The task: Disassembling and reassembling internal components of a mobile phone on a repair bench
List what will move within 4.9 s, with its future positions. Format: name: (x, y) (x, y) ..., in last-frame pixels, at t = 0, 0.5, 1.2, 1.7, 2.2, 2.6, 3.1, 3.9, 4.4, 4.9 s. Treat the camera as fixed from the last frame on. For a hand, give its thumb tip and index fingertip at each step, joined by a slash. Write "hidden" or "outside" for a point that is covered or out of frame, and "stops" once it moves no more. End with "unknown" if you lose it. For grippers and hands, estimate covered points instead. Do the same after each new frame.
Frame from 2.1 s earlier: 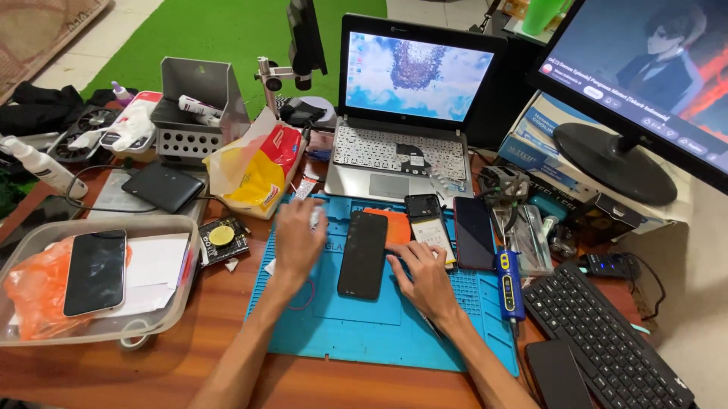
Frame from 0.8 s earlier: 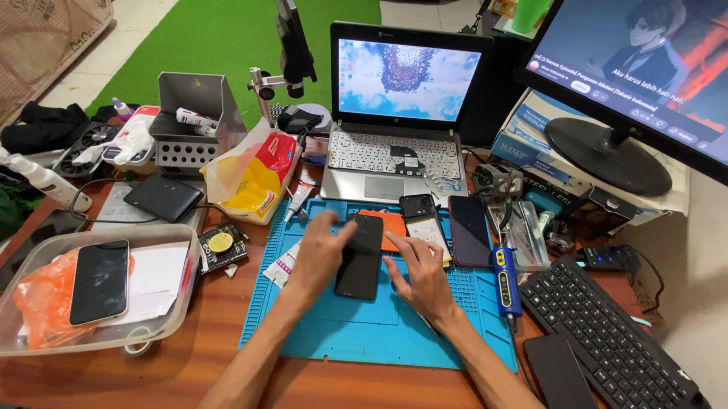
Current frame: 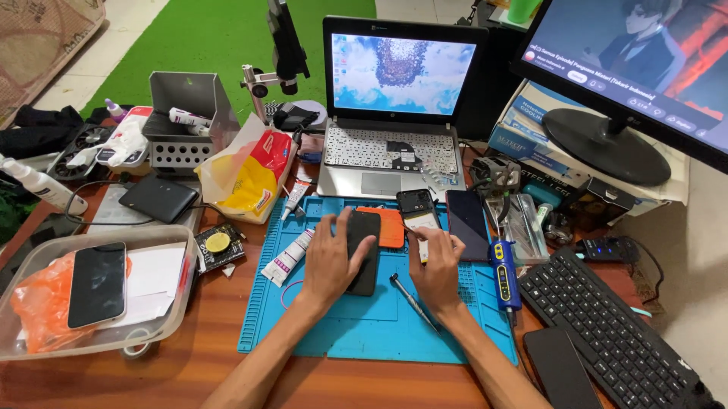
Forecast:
black smartphone: (362, 253) (362, 253) (362, 253) (362, 253) (362, 253) (362, 253) (362, 253) (362, 253) (356, 227) (351, 244)
silver precision screwdriver: (414, 302) (414, 302) (414, 302) (409, 304) (407, 184) (398, 183) (392, 190) (397, 179) stops
small flat brush with pale handle: hidden hidden hidden hidden hidden hidden hidden hidden (412, 185) (424, 238)
left hand: (375, 238)/(350, 209) (392, 260)/(350, 206) (379, 259)/(355, 218) (379, 257)/(355, 219) (379, 258)/(356, 219) (380, 257)/(356, 218) (380, 257)/(357, 219) (379, 257)/(356, 218) (371, 248)/(332, 197) (354, 225)/(346, 206)
right hand: (411, 235)/(411, 234) (399, 242)/(396, 238) (396, 281)/(398, 275) (395, 291)/(402, 296) (400, 179)/(405, 180) (397, 181)/(400, 180) (390, 186)/(391, 184) (392, 185)/(403, 182) (411, 196)/(400, 185) (411, 244)/(402, 234)

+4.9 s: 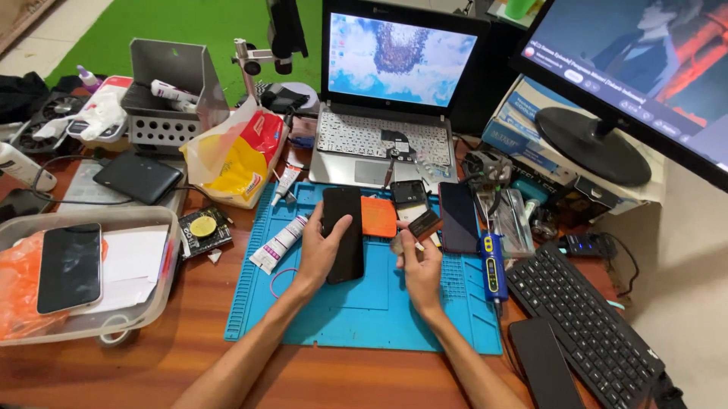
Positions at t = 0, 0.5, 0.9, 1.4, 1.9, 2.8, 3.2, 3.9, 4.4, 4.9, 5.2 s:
silver precision screwdriver: (389, 173) (389, 173) (389, 173) (389, 173) (389, 173) (389, 173) (389, 173) (393, 172) (393, 175) (345, 206) (337, 207)
small flat brush with pale handle: (417, 229) (390, 276) (399, 243) (404, 213) (406, 221) (379, 256) stops
left hand: (349, 215)/(340, 195) (345, 224)/(338, 201) (311, 203)/(353, 192) (319, 201)/(366, 192) (320, 205)/(365, 197) (326, 205)/(332, 204) (346, 217)/(334, 194) (356, 230)/(351, 212) (356, 231)/(351, 213) (357, 224)/(354, 216) (350, 212)/(353, 203)
right hand: (405, 235)/(396, 225) (377, 258)/(367, 242) (383, 235)/(379, 226) (367, 207)/(369, 204) (375, 210)/(375, 208) (387, 276)/(399, 272) (376, 204)/(382, 181) (392, 174)/(379, 167) (393, 171)/(384, 150) (342, 212)/(344, 200) (344, 219)/(343, 194)

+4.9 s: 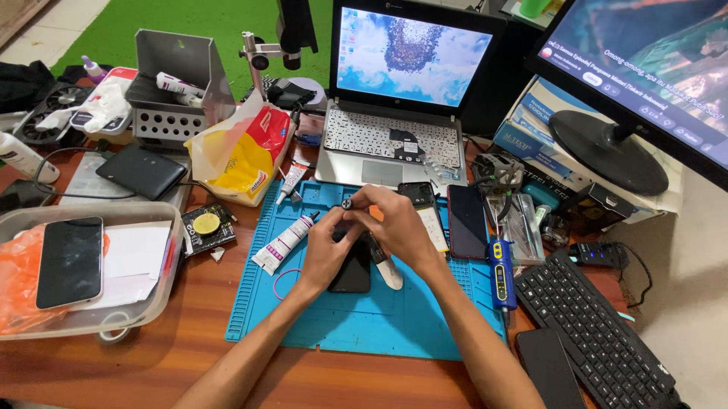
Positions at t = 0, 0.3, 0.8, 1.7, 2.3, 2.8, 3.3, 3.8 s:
silver precision screwdriver: (351, 209) (343, 210) (347, 208) (344, 207) (342, 206) (337, 205) stops
left hand: (364, 227)/(361, 219) (357, 216)/(360, 205) (351, 213)/(354, 200) (347, 210)/(349, 202) (345, 209)/(349, 202) (340, 206)/(342, 201) stops
right hand: (348, 215)/(352, 203) (350, 222)/(351, 196) (382, 232)/(379, 204) (375, 214)/(375, 217) (371, 211)/(380, 216) (366, 206)/(375, 210) (365, 199)/(373, 206) (370, 194)/(376, 203)

